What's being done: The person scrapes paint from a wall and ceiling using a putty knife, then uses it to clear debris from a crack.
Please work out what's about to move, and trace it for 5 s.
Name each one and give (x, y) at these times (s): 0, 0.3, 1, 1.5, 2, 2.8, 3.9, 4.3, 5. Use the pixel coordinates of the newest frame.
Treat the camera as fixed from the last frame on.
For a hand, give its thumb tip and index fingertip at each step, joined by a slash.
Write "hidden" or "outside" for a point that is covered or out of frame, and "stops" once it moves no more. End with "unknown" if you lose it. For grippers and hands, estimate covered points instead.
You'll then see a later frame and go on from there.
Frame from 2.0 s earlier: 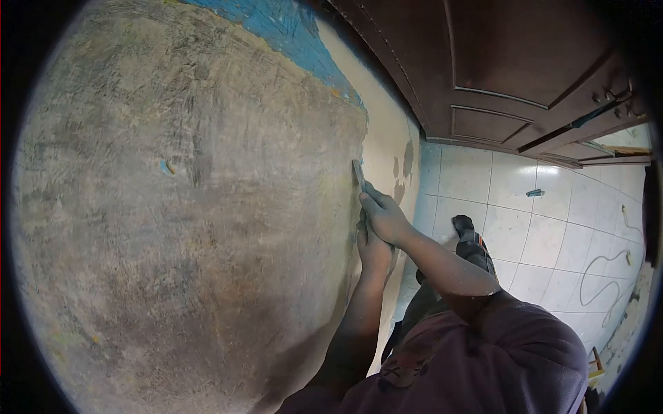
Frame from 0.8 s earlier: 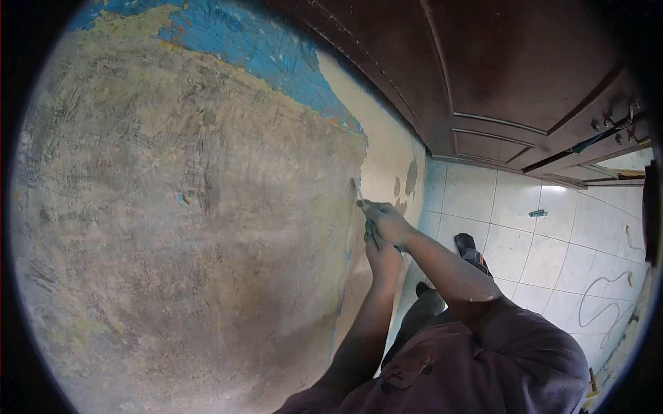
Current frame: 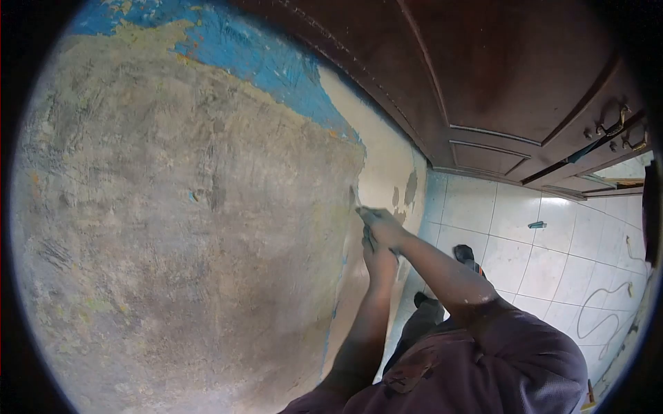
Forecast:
putty knife with teal handle: (359, 208) (359, 207) (360, 209) (367, 223) (315, 203) (286, 136) (290, 130) (291, 130) (320, 149)
left hand: (378, 228)/(380, 224) (383, 225)/(382, 222) (381, 226)/(382, 223) (370, 248)/(376, 241) (325, 236)/(335, 211) (312, 162)/(319, 144) (325, 160)/(335, 142) (319, 151)/(320, 130) (364, 173)/(324, 158)
right hand: (361, 213)/(357, 224) (362, 208)/(360, 223) (362, 209)/(362, 224) (365, 237)/(359, 229) (315, 216)/(314, 214) (285, 138)/(270, 107) (288, 135)/(271, 105) (290, 126)/(270, 101) (332, 160)/(324, 161)

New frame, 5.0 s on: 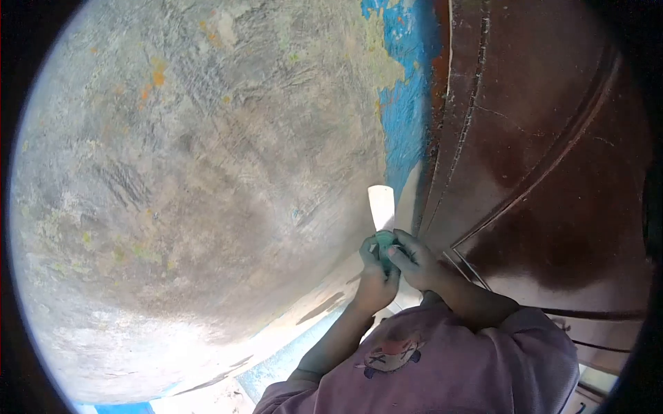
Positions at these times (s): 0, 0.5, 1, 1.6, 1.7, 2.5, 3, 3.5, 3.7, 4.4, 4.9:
putty knife with teal handle: (384, 230) (409, 208) (405, 167) (406, 212) (402, 189) (402, 200) (405, 212) (402, 201) (404, 213) (403, 211) (396, 208)
left hand: (396, 263)/(382, 236) (407, 215)/(412, 210) (405, 169)/(419, 176) (412, 211)/(419, 220) (409, 196)/(417, 205) (412, 201)/(417, 212) (411, 207)/(416, 214) (408, 204)/(412, 211) (412, 210)/(417, 217) (410, 210)/(416, 219) (406, 211)/(411, 220)
right hand: (390, 248)/(382, 240) (415, 220)/(405, 225) (413, 195)/(403, 181) (419, 223)/(405, 224) (413, 215)/(400, 214) (416, 220)/(405, 226) (419, 222)/(406, 228) (413, 223)/(402, 226) (415, 227)/(402, 234) (415, 224)/(402, 231) (408, 227)/(395, 234)

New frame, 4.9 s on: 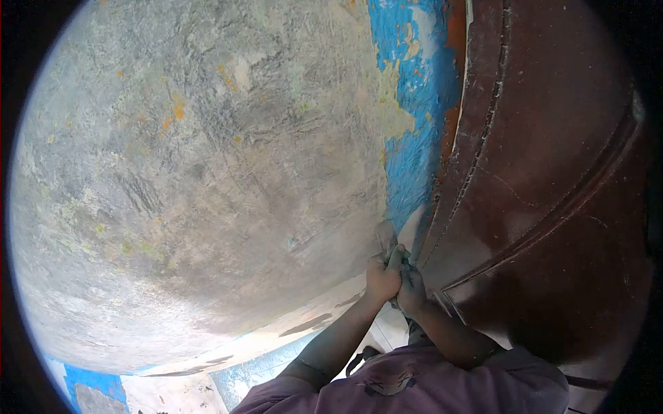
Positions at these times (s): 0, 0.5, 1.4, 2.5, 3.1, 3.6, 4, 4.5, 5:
putty knife with teal handle: (392, 247) (394, 251) (393, 245) (393, 249) (396, 235) (403, 256) (331, 284) (322, 288) (299, 285)
left hand: (399, 251)/(404, 261) (401, 247)/(405, 254) (401, 246)/(404, 256) (399, 251)/(399, 255) (401, 240)/(404, 246) (410, 278)/(412, 265) (336, 292)/(352, 294) (328, 295)/(340, 291) (307, 292)/(313, 290)
right hand: (400, 266)/(386, 271) (403, 262)/(391, 263) (402, 262)/(388, 273) (401, 266)/(387, 275) (408, 254)/(391, 264) (411, 287)/(396, 292) (349, 296)/(337, 315) (339, 298)/(324, 315) (317, 304)/(307, 323)

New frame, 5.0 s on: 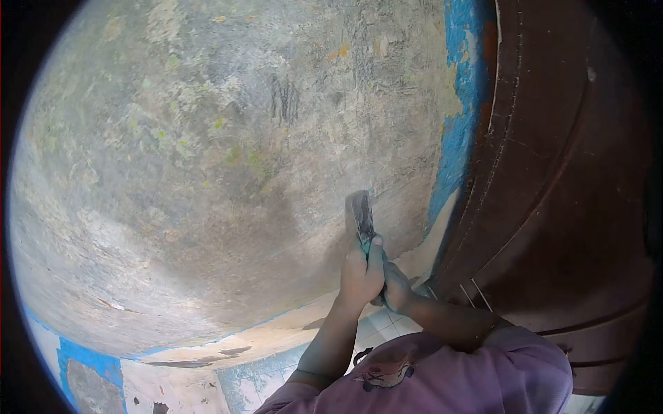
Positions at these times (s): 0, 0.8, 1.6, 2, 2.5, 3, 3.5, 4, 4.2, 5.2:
putty knife with teal handle: (366, 238) (351, 223) (345, 238) (351, 229) (351, 241) (442, 200) (462, 146) (467, 139) (464, 143) (468, 132)
left hand: (376, 240)/(378, 243) (355, 233)/(346, 222) (354, 245)/(347, 231) (361, 237)/(354, 224) (365, 248)/(361, 247) (446, 218)/(450, 208) (464, 158)/(476, 160) (471, 157)/(478, 153) (471, 160)/(475, 156) (476, 153)/(487, 155)
right hand: (379, 259)/(367, 278) (343, 253)/(322, 263) (343, 262)/(327, 272) (349, 255)/(335, 268) (357, 266)/(343, 282) (443, 229)/(440, 212) (474, 174)/(472, 145) (485, 167)/(477, 137) (479, 168)/(472, 140) (486, 164)/(475, 135)

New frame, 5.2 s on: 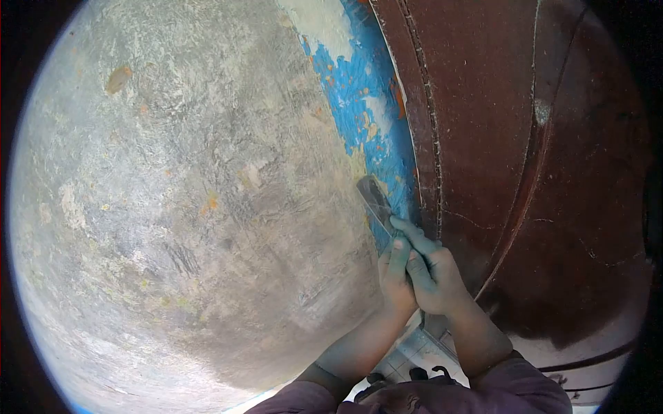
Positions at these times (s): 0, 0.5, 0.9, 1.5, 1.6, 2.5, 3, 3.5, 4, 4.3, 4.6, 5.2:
putty knife with teal handle: (387, 223) (382, 215) (377, 191) (380, 191) (383, 224) (388, 207) (384, 191) (382, 212) (385, 214) (384, 197) (385, 199) (390, 220)
left hand: (399, 246)/(418, 239) (391, 239)/(412, 235) (388, 226)/(410, 216) (392, 229)/(413, 218) (387, 238)/(417, 230) (389, 231)/(421, 225) (391, 221)/(415, 226) (392, 232)/(420, 231) (388, 236)/(416, 231) (389, 221)/(411, 210) (393, 224)/(415, 210) (392, 232)/(414, 225)
right hand: (412, 255)/(396, 224) (405, 248)/(390, 215) (404, 235)/(389, 200) (405, 238)/(388, 202) (406, 249)/(391, 215) (408, 247)/(393, 214) (399, 233)/(389, 201) (402, 243)/(395, 210) (406, 249)/(392, 215) (409, 236)/(393, 204) (413, 238)/(397, 204) (407, 256)/(400, 217)

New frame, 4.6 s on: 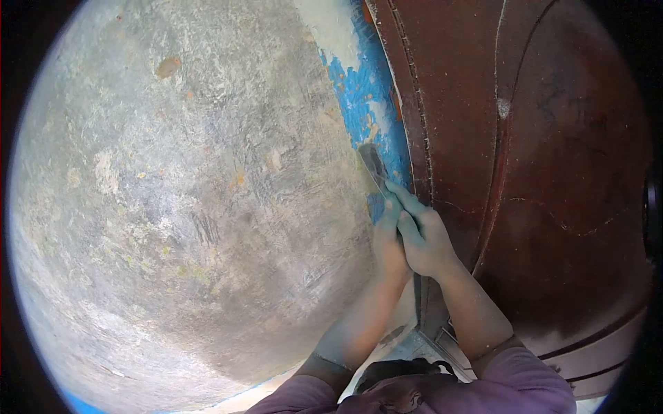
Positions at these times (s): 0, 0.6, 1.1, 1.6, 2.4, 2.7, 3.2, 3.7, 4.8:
putty knife with teal handle: (383, 186) (387, 205) (370, 181) (380, 186) (388, 186) (384, 178) (379, 196) (384, 185) (386, 167)
left hand: (390, 208)/(409, 197) (389, 215)/(408, 211) (376, 206)/(398, 195) (381, 198)/(402, 180) (380, 206)/(408, 194) (383, 202)/(406, 185) (367, 210)/(396, 197) (379, 201)/(406, 188) (386, 197)/(406, 185)
right hand: (407, 219)/(393, 191) (402, 236)/(396, 202) (398, 221)/(383, 184) (403, 220)/(389, 183) (406, 223)/(395, 186) (400, 218)/(393, 184) (389, 229)/(380, 189) (398, 225)/(393, 187) (403, 209)/(392, 174)

